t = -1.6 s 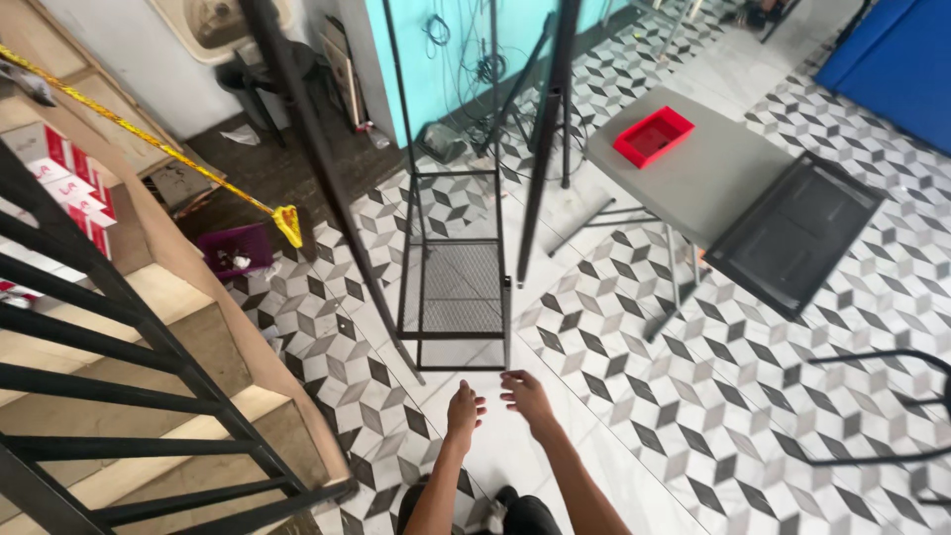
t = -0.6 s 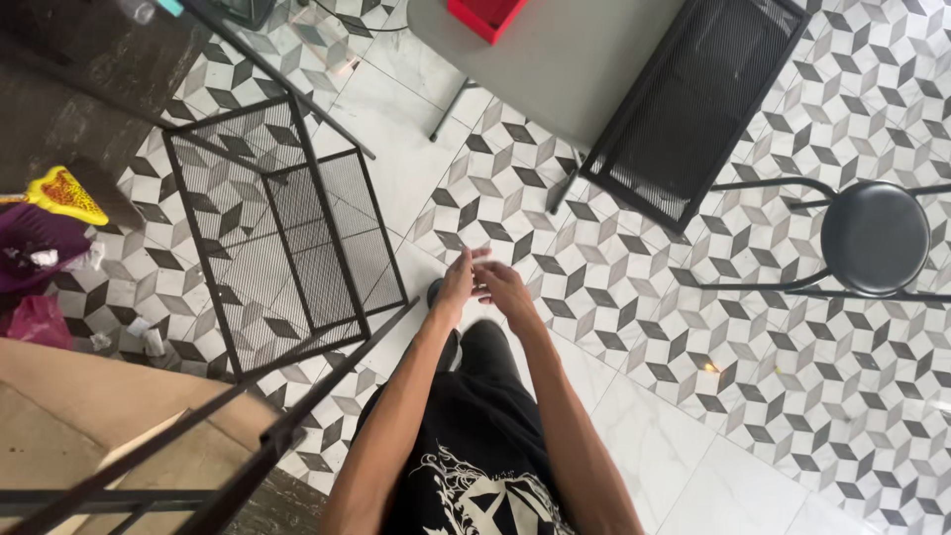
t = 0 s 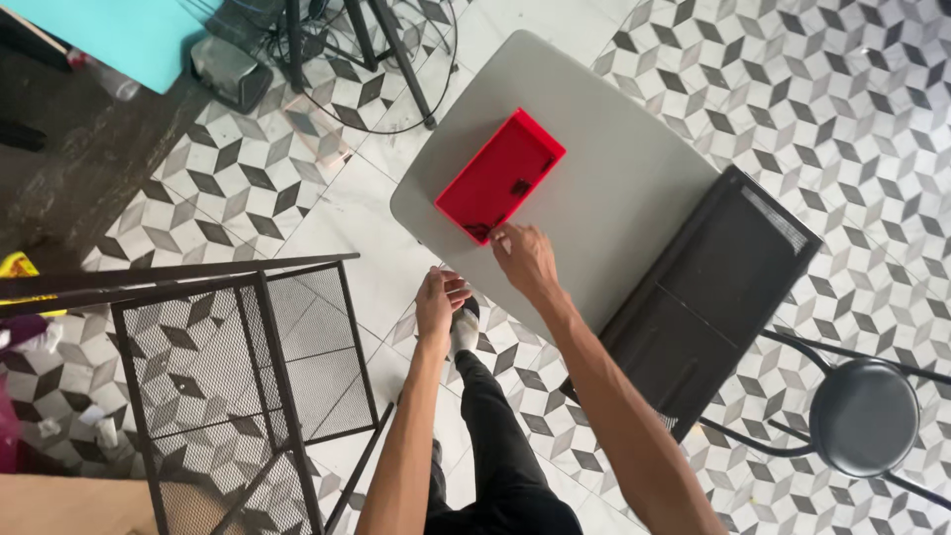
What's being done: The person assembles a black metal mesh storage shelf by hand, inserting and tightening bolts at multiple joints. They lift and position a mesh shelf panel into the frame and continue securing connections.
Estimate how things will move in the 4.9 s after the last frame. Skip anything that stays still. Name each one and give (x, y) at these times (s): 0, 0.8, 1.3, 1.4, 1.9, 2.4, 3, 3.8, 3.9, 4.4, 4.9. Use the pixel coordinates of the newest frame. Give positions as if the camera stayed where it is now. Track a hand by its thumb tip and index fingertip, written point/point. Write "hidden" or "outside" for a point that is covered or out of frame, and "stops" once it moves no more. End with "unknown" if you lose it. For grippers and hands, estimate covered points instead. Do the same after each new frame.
black metal mesh shelf unit: (208, 409) (208, 409) (208, 409) (208, 409) (208, 409) (208, 409) (243, 437) (235, 454) (234, 461) (232, 475) (224, 483)
small black bolt: hidden hidden (482, 331) (460, 390) outside hidden hidden hidden hidden hidden hidden
left hand: (433, 269)/(456, 278) (417, 320)/(440, 327) (409, 365)/(423, 384) (407, 388)/(421, 410) outside outside outside outside outside outside outside
right hand: (498, 246)/(496, 241) (480, 212)/(484, 208) (484, 334)/(477, 323) (471, 375)/(458, 369) outside outside outside outside outside outside outside

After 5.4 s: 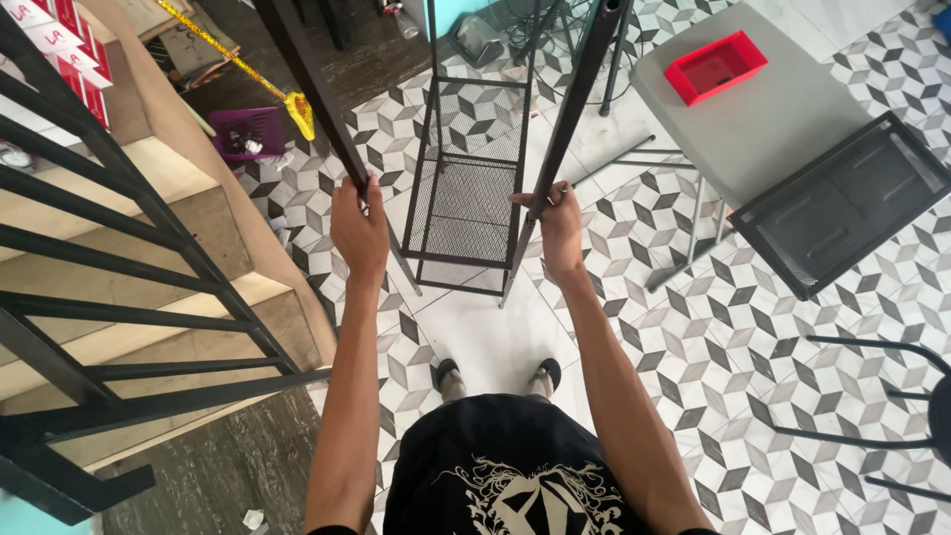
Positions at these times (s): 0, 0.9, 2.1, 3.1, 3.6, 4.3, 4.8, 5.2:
black metal mesh shelf unit: (470, 171) (469, 176) (521, 187) (528, 196) (521, 197) (497, 155) (466, 148) (481, 170)
left hand: (374, 178)/(361, 169) (419, 200)/(410, 198) (569, 249)/(550, 242) (417, 146)/(420, 151) (455, 124)/(449, 115) (377, 148)/(370, 142) (366, 226)/(355, 228) (401, 262)/(390, 251)
right hand: (552, 199)/(544, 197) (613, 165)/(592, 190) (774, 187)/(745, 194) (488, 233)/(471, 239) (489, 234)/(482, 231) (506, 206)/(501, 207) (505, 184)/(501, 190) (481, 236)/(476, 235)

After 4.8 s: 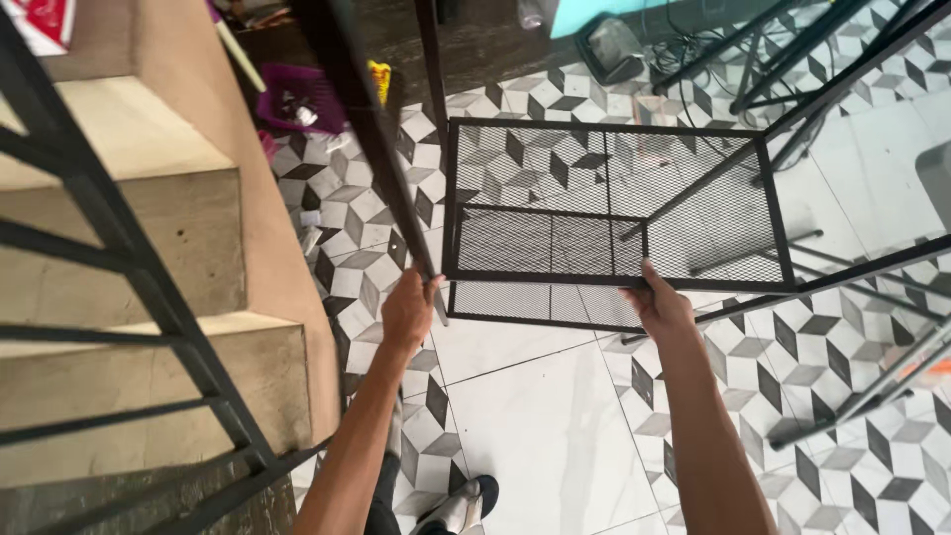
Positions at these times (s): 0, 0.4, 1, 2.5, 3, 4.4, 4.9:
black metal mesh shelf unit: (612, 205) (637, 250) (627, 294) (554, 369) (575, 406) (548, 366) (553, 377)
small black bolt: hidden hidden hidden (463, 396) hidden (458, 416) (466, 407)
left hand: (439, 277)/(423, 273) (479, 352)/(467, 330) (458, 437)/(446, 420) (450, 391)/(460, 383) (461, 391)/(462, 387) (455, 421)/(454, 413) (465, 414)/(464, 405)
right hand: (647, 265)/(637, 270) (597, 334)/(587, 326) (507, 498)/(491, 516) (512, 396)/(502, 385) (498, 393)/(491, 391) (506, 408)/(491, 406) (501, 410)/(485, 404)

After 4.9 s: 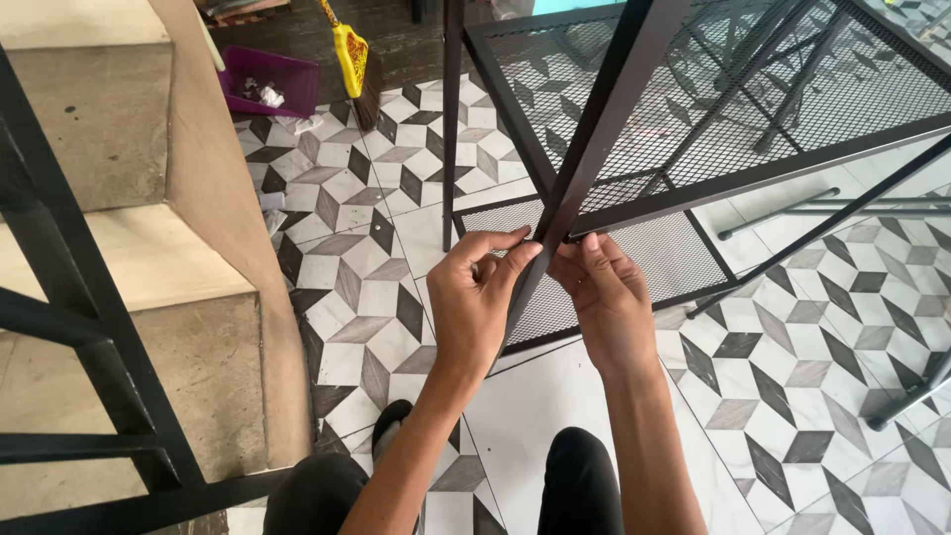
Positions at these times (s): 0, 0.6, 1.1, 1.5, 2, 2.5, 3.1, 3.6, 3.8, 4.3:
black metal mesh shelf unit: (706, 104) (736, 107) (750, 105) (735, 95) (726, 83) stops
small black bolt: (530, 238) (522, 259) (529, 253) (527, 252) (523, 248) (527, 247) (532, 250) (538, 254) (539, 252) (531, 255)
left hand: (532, 246)/(524, 240) (518, 260)/(520, 259) (524, 261)/(528, 248) (531, 260)/(527, 247) (531, 254)/(518, 257) (531, 256)/(523, 261) (540, 259)/(530, 258) (542, 259)/(536, 254) (536, 262)/(536, 250) (524, 257)/(524, 257)
right hand: (595, 236)/(561, 237) (586, 249)/(556, 252) (591, 245)/(557, 241) (588, 242)/(556, 240) (583, 246)/(554, 238) (634, 209)/(569, 229) (606, 208)/(567, 216) (600, 215)/(569, 218) stops

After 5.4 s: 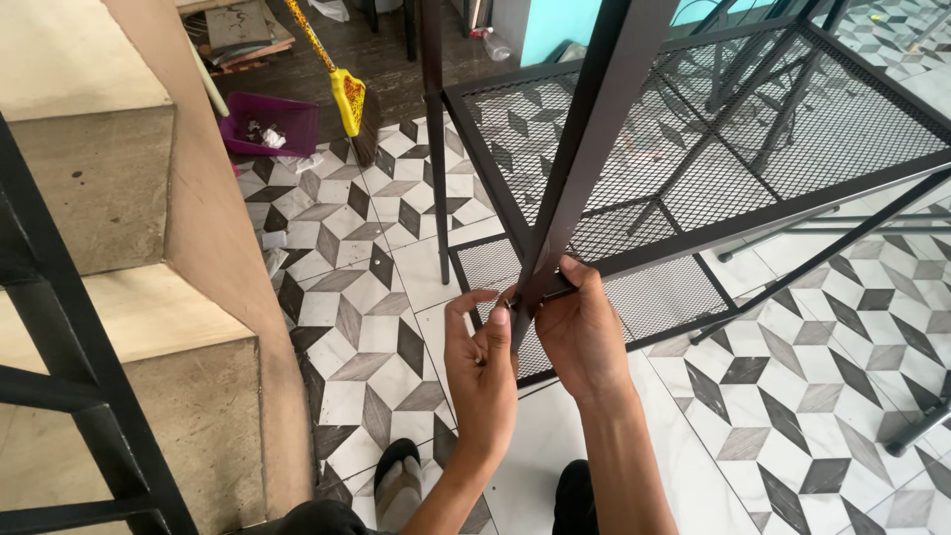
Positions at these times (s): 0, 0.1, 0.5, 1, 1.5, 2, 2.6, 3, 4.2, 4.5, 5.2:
left hand: (500, 308)/(503, 303) (501, 306)/(508, 310) (518, 312)/(506, 297) (518, 314)/(518, 300) (520, 318)/(514, 287) (524, 319)/(510, 296) (515, 310)/(511, 296) (513, 313)/(510, 300) (510, 300)/(517, 301) (516, 306)/(519, 292) (510, 308)/(514, 292)

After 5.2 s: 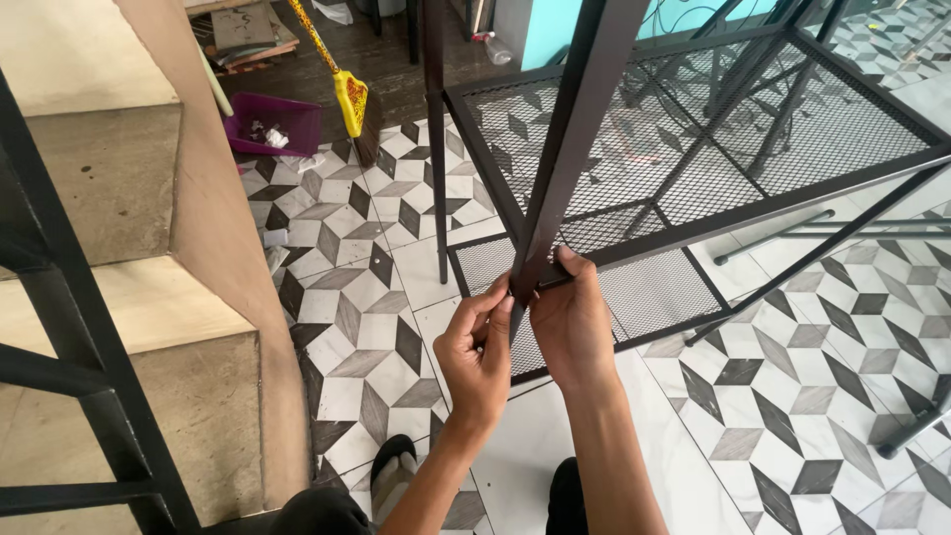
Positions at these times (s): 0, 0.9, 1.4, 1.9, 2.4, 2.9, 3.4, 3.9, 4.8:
silver Allen key: hidden (492, 384) (488, 358) (502, 300) (507, 291) (508, 290) (507, 284) (507, 291) (501, 315)
left hand: (508, 301)/(512, 285) (470, 350)/(509, 326) (456, 348)/(495, 370) (495, 328)/(502, 286) (497, 292)/(512, 283) (499, 289)/(515, 284) (495, 283)/(515, 276) (498, 284)/(515, 282) (500, 288)/(509, 292)
right hand: (569, 250)/(535, 257) (523, 400)/(503, 396) (500, 368)/(489, 355) (505, 314)/(509, 301) (503, 308)/(510, 298) (506, 308)/(511, 299) (503, 305)/(508, 293) (499, 311)/(507, 301) (500, 336)/(490, 341)

